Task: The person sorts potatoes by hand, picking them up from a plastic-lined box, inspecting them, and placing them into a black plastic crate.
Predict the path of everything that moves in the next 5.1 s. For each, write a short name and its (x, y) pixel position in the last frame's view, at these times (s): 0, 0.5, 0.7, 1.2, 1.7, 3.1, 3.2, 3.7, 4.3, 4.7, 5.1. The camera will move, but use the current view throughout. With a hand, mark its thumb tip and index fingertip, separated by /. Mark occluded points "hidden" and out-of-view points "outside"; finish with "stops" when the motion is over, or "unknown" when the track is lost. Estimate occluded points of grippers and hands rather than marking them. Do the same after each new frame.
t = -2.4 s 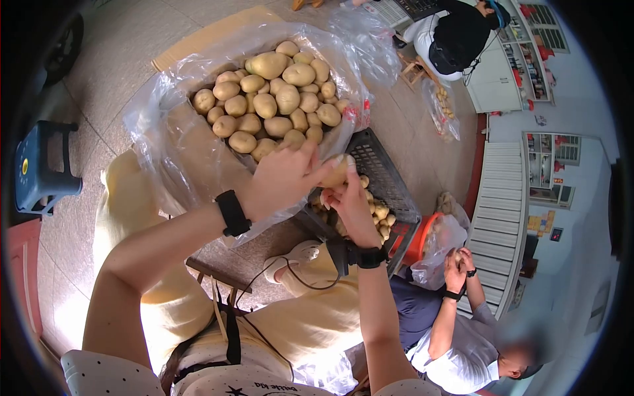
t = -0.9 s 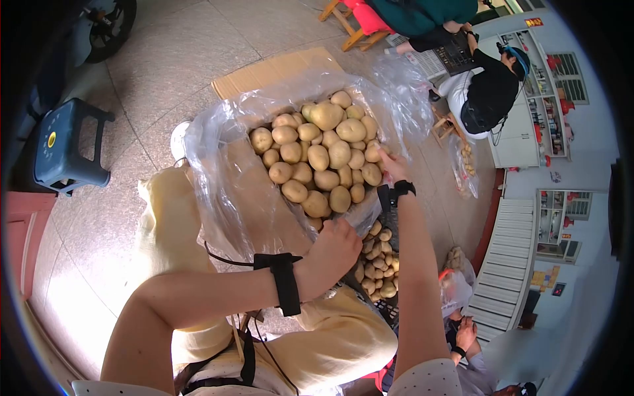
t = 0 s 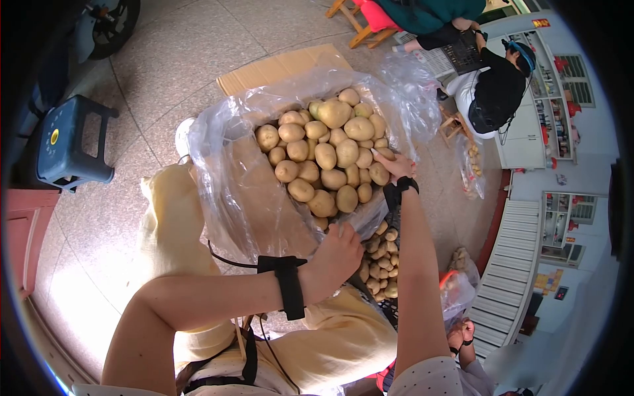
oval yellow-brown potato: (384, 154) (381, 155) (380, 155) (377, 154) (394, 166) stops
left hand: (342, 260)/(348, 244) (342, 260)/(347, 245) (340, 261)/(346, 249) (338, 261)/(346, 248) (346, 270)/(350, 263) (362, 266)/(372, 257) (363, 264)/(373, 256) (364, 260)/(380, 250) (415, 281)/(433, 269) (403, 286)/(417, 272) (366, 327)/(378, 309)
right hand: (374, 153)/(388, 156) (375, 157)/(393, 160) (377, 156)/(392, 159) (371, 158)/(385, 151) (437, 267)/(438, 261) (380, 275)/(383, 270) (382, 273)/(386, 268) (366, 285)/(381, 277) (364, 285)/(381, 277) (365, 285)/(383, 279) (392, 274)/(392, 277)

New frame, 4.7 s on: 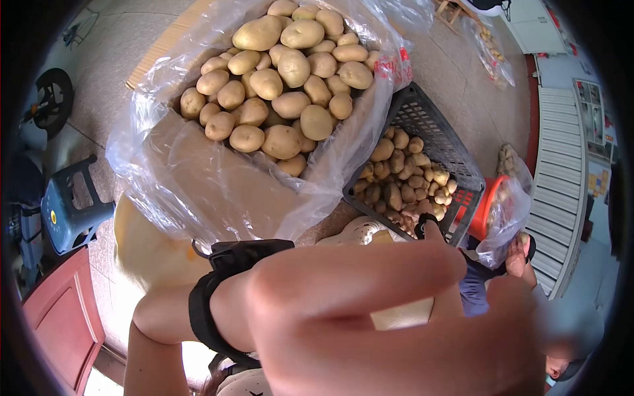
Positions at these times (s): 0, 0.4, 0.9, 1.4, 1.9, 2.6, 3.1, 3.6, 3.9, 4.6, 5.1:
small tan potato: hidden (440, 195) (454, 193) (348, 268) (204, 328) (181, 176) (271, 109) (291, 115) (307, 114) (353, 88) (354, 94)
small oblong potato: hidden hidden hidden hidden hidden hidden hidden hidden hidden (167, 31) (193, 78)
left hand: (371, 269)/(392, 243) (281, 358)/(287, 337) outside (320, 348)/(313, 329) (232, 356)/(192, 294) (159, 178)/(191, 125) (276, 92)/(284, 94) (279, 86)/(291, 106) (251, 96)/(249, 81) (176, 40)/(164, 25) (197, 91)/(185, 65)
right hand: (401, 213)/(421, 201) (427, 195)/(429, 198) (464, 188)/(451, 194) (367, 291)/(345, 250) (267, 383)/(237, 290) (210, 204)/(224, 119) (252, 152)/(280, 99) (267, 149)/(287, 123) (314, 111)/(291, 108) (379, 89)/(318, 93) (377, 98)/(348, 89)

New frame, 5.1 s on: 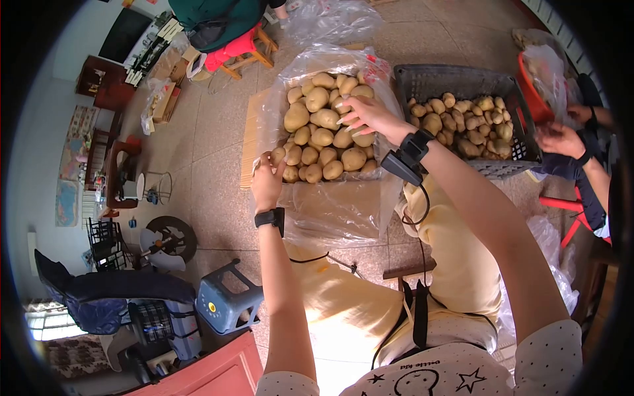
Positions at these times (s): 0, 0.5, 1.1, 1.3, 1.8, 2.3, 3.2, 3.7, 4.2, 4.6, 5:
large tan potato: hidden hidden hidden hidden hidden hidden hidden (429, 75) (318, 122) (321, 142) (344, 154)
left hand: (285, 160)/(270, 153) (336, 149)/(320, 140) (325, 152)/(316, 141) (328, 152)/(316, 136) (331, 151)/(320, 136) (331, 153)/(321, 136) (336, 149)/(327, 132) (325, 134)/(317, 122) (325, 140)/(294, 119) (320, 145)/(313, 147) (328, 139)/(339, 150)
right hand: (345, 98)/(343, 106) (352, 92)/(351, 98) (414, 37)/(402, 42) (450, 30)/(448, 29) (486, 88)/(489, 90) (503, 120)/(505, 111) (495, 119)/(494, 110) (431, 63)/(429, 74) (309, 116)/(320, 132) (339, 122)/(346, 139) (359, 165)/(345, 126)

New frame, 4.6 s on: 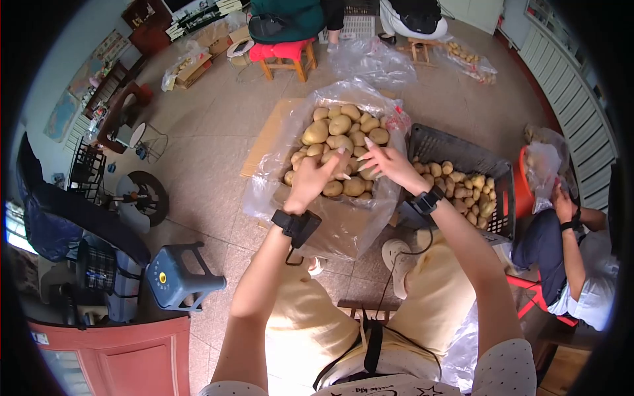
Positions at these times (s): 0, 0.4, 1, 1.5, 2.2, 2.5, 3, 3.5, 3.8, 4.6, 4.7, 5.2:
large tan potato: (337, 160) (349, 178) (376, 190) (382, 181) (368, 197) stops
small yellowish potato: hidden hidden hidden (361, 164) (328, 148) (311, 158) (306, 158) hidden hidden hidden hidden hidden
left hand: (345, 159)/(334, 159) (351, 158)/(352, 171) (378, 173)/(382, 193) (376, 167)/(368, 155) (337, 149)/(326, 155) (328, 160)/(310, 166) (320, 160)/(309, 158) (397, 205)/(394, 199) (396, 205)/(393, 199) (393, 207)/(391, 198) (394, 206)/(392, 197) (398, 206)/(394, 201)
right hand: (366, 147)/(362, 164) (372, 185)/(372, 151) (391, 198)/(390, 168) (409, 162)/(389, 177) (393, 189)/(387, 202) (393, 223)/(389, 208) (402, 219)/(399, 205) (491, 157)/(490, 154) (489, 186)/(487, 183) (480, 219)/(483, 215) (478, 223)/(479, 215) (472, 212)/(476, 198)

